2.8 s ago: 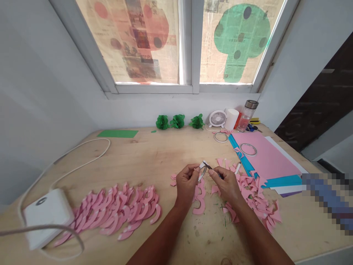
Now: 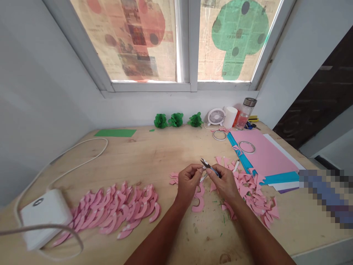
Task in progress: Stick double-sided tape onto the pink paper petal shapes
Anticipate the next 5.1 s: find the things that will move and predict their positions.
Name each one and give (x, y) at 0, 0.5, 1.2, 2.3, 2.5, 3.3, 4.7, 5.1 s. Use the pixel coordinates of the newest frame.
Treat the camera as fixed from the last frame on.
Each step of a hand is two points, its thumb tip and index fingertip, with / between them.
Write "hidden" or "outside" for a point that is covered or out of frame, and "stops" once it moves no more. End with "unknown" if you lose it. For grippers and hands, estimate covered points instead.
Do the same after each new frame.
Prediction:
small thread snips: (210, 167) (209, 168) (209, 170) (209, 169) (208, 170) (208, 171) (219, 161) (230, 158)
thin roll of double-sided tape: (202, 176) (202, 176) (201, 178) (200, 176) (200, 176) (198, 177) (204, 171) (215, 176)
left hand: (204, 169)/(204, 171) (203, 169)/(202, 169) (203, 170)/(203, 170) (200, 166)/(199, 166) (199, 166)/(198, 165) (198, 166)/(198, 165) (203, 170)/(205, 167) (218, 181)/(220, 172)
right hand: (208, 171)/(209, 177) (206, 171)/(208, 177) (205, 173)/(207, 178) (205, 173)/(209, 180) (204, 174)/(208, 180) (204, 174)/(208, 181) (215, 165)/(218, 172) (226, 160)/(227, 166)

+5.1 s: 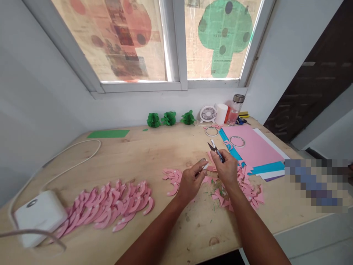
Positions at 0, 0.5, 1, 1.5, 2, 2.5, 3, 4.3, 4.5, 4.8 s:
small thread snips: (216, 151) (217, 151) (216, 150) (197, 164) (189, 172) (188, 175) (188, 175) (191, 170) stops
left hand: (206, 173)/(208, 164) (213, 173)/(214, 166) (219, 178)/(222, 173) (181, 169)/(181, 164) (177, 170)/(178, 167) (176, 172)/(177, 171) (175, 173)/(177, 173) (184, 176)/(184, 176) stops
right hand: (212, 153)/(214, 159) (214, 152)/(216, 159) (213, 153)/(215, 159) (194, 168)/(199, 169) (187, 177)/(193, 175) (185, 179)/(191, 176) (185, 179)/(191, 176) (187, 176)/(188, 174) stops

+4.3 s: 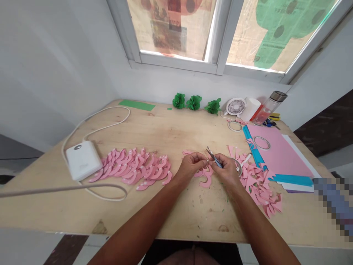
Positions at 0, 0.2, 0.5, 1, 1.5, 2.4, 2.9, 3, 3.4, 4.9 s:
small thread snips: (214, 158) (213, 158) (214, 158) (216, 158) (216, 158) (219, 155) (222, 153) (222, 153) (221, 154) (217, 156)
curved pink paper petal: hidden hidden hidden hidden (193, 159) (202, 167) (210, 173) (210, 173) (211, 171) (210, 170)
left hand: (208, 162)/(207, 162) (209, 164)/(208, 163) (208, 163)/(209, 162) (186, 155)/(188, 155) (191, 163)/(191, 165) (205, 163)/(204, 164) (212, 168)/(211, 170) (213, 168)/(211, 170) (209, 168)/(210, 168) (212, 168)/(209, 165)
right hand: (210, 163)/(209, 161) (210, 163)/(209, 163) (210, 163)/(210, 164) (211, 162)/(212, 163) (211, 161)/(212, 163) (213, 159)/(214, 161) (215, 159)/(216, 160) (215, 158)/(216, 159) (215, 158)/(216, 160) (212, 159)/(212, 161)

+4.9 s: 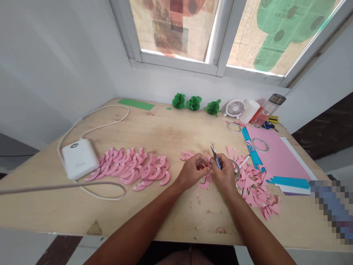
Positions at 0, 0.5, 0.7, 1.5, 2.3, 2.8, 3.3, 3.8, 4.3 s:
curved pink paper petal: (209, 171) (209, 170) (209, 169) (206, 164) (205, 162) stops
left hand: (211, 169)/(208, 166) (211, 168)/(208, 164) (210, 167)/(207, 164) (204, 166)/(203, 161) (207, 162)/(204, 160) (205, 161)/(203, 162) (205, 161)/(202, 161) stops

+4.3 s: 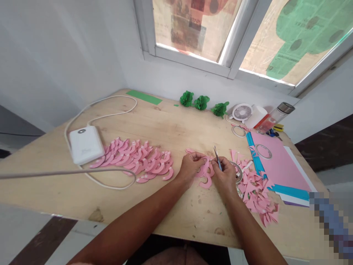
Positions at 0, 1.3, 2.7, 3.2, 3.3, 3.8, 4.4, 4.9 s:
left hand: (209, 160)/(206, 160) (212, 161)/(209, 160) (209, 160)/(207, 160) (210, 161)/(209, 161) (211, 161)/(209, 161) (211, 162)/(210, 157) (213, 165)/(215, 166) (212, 164)/(218, 164)
right hand: (213, 162)/(213, 164) (212, 161)/(211, 162) (212, 161)/(210, 161) (214, 161)/(212, 160) (213, 161)/(212, 160) (215, 162)/(214, 166) (219, 160)/(218, 164) (221, 160)/(219, 165)

